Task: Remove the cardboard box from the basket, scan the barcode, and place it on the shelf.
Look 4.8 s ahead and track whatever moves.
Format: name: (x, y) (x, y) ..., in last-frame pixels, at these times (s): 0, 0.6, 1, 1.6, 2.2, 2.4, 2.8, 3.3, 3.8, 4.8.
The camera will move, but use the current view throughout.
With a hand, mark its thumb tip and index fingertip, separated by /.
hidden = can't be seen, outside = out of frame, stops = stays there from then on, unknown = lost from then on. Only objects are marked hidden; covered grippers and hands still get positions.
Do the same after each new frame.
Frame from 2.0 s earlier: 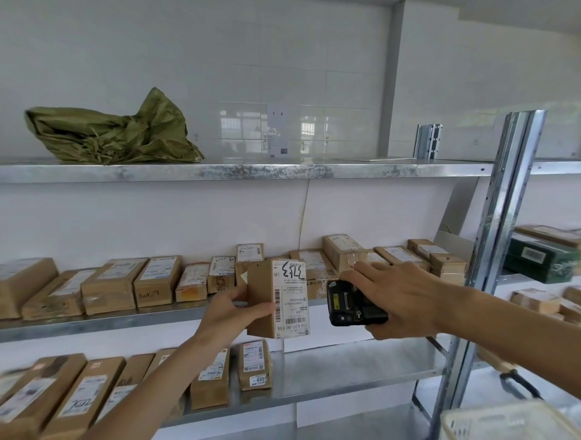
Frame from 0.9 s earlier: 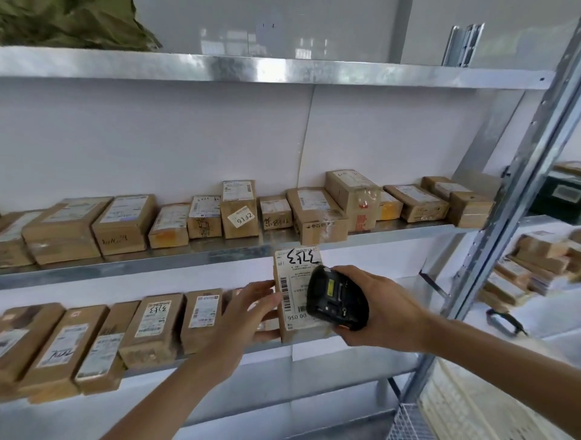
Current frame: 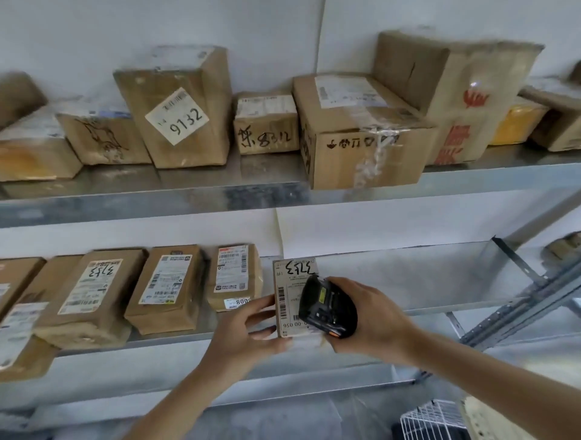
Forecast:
black handheld barcode scanner: (327, 307) (310, 299) (306, 286) (304, 276) (304, 278) (252, 289) outside hidden hidden outside
small cardboard box marked 3753: (295, 298) (287, 295) (285, 281) (282, 271) (278, 264) (278, 264) (278, 264) hidden hidden hidden
left hand: (294, 351)/(276, 302) (283, 331)/(271, 297) (277, 305)/(272, 282) (277, 294)/(273, 273) (265, 298)/(255, 274) (208, 307)/(204, 289) outside unknown
right hand: (330, 343)/(318, 284) (313, 324)/(305, 285) (308, 308)/(303, 273) (307, 296)/(301, 263) (304, 302)/(296, 258) (256, 318)/(241, 257) outside unknown

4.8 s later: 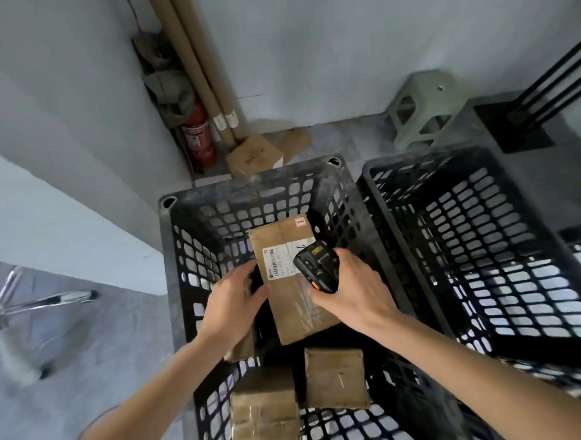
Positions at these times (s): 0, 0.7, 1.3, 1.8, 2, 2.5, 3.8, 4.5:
black handheld barcode scanner: (317, 266) (311, 269) (315, 266) (401, 272) outside hidden hidden hidden
long taped cardboard box marked 7786: (292, 279) (293, 276) (294, 273) (332, 277) outside hidden hidden hidden
left hand: (267, 283)/(256, 254) (271, 281)/(266, 265) (265, 281)/(258, 255) (272, 290)/(250, 224) (386, 436)/(353, 275) unknown
right hand: (306, 287)/(328, 260) (302, 287)/(323, 267) (306, 288)/(321, 260) (366, 316)/(406, 271) unknown

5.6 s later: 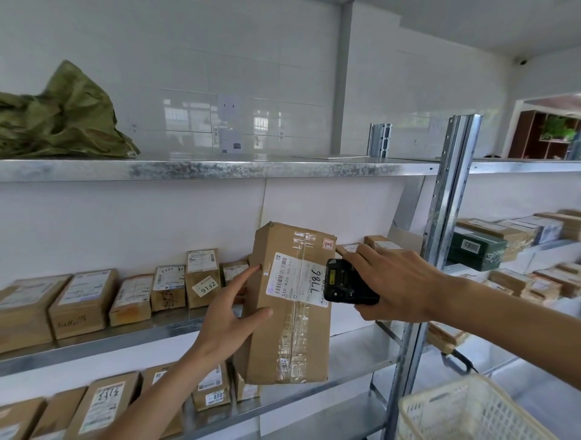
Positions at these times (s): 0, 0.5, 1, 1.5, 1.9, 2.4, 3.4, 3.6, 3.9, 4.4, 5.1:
black handheld barcode scanner: (349, 283) (350, 311) (371, 377) (369, 378) (333, 374) (314, 378) (304, 369) (310, 373) (312, 380) (308, 377) (308, 377)
long taped cardboard box marked 7786: (289, 304) (306, 318) (334, 382) (346, 386) (314, 379) (300, 383) (292, 375) (293, 375) (292, 373) stops
left hand: (273, 309)/(256, 263) (279, 323)/(264, 282) (309, 379)/(297, 354) (328, 395)/(311, 364) (299, 385)/(286, 361) (289, 394)/(272, 370) (286, 396)/(269, 372) (287, 393)/(270, 370) (286, 391)/(269, 371) (283, 384)/(267, 366) (289, 396)/(273, 370)
right hand: (350, 304)/(340, 257) (350, 341)/(341, 282) (373, 418)/(357, 347) (375, 403)/(357, 354) (337, 393)/(323, 355) (318, 393)/(307, 368) (306, 385)/(299, 359) (312, 390)/(303, 363) (318, 401)/(301, 371) (315, 398)/(297, 365) (315, 396)/(297, 369)

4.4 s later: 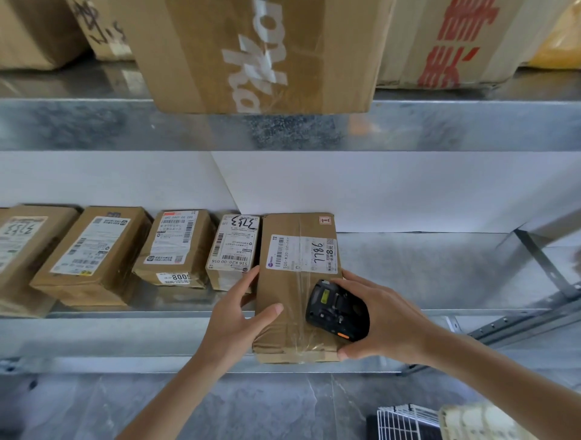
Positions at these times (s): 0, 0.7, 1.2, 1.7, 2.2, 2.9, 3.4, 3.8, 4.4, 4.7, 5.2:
black handheld barcode scanner: (337, 311) (337, 311) (343, 313) (309, 303) outside hidden hidden hidden outside outside outside
left hand: (282, 304)/(261, 262) (286, 332)/(265, 275) (283, 318)/(258, 267) (242, 314)/(220, 263) outside unknown
right hand: (338, 358)/(323, 278) (339, 355)/(319, 286) (345, 355)/(326, 289) (307, 348)/(293, 268) outside unknown

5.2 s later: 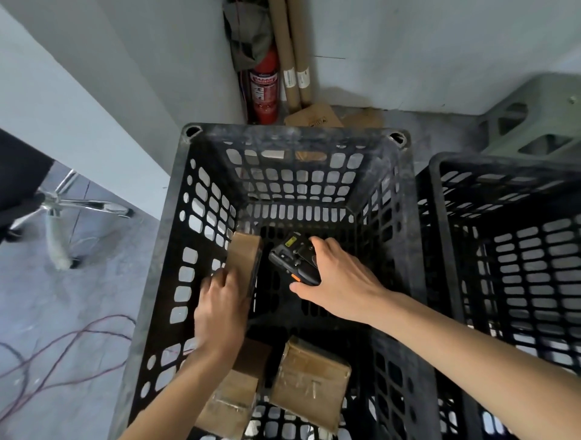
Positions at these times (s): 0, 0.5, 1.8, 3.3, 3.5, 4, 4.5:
left hand: (243, 302)/(232, 278) (248, 285)/(234, 254) unknown

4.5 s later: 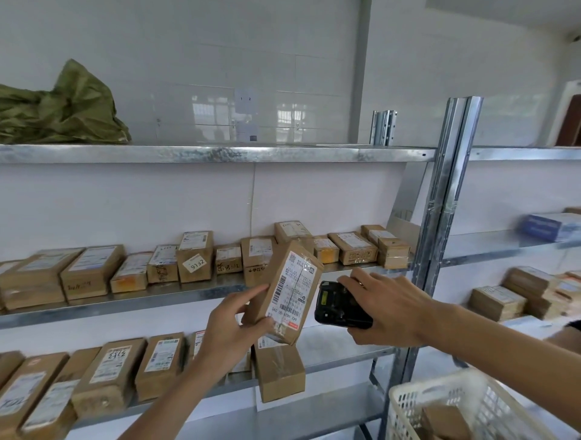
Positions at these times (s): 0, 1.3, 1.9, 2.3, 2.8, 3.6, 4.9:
black handheld barcode scanner: (342, 306) (349, 319) (334, 341) (328, 348) (325, 348) (322, 342) (166, 359)
small cardboard box labelled 5019: (285, 291) (341, 301) (326, 326) (320, 330) (318, 330) (316, 324) (264, 323)
left hand: (272, 320)/(269, 285) (339, 336)/(320, 315) (324, 361)/(311, 337) (321, 359)/(311, 344) (319, 358)/(311, 343) (316, 350)/(307, 339) (122, 385)/(103, 368)
right hand: (344, 327)/(336, 283) (352, 341)/(344, 307) (336, 356)/(330, 336) (332, 362)/(324, 343) (329, 362)/(321, 342) (326, 353)/(319, 336) (171, 376)/(158, 351)

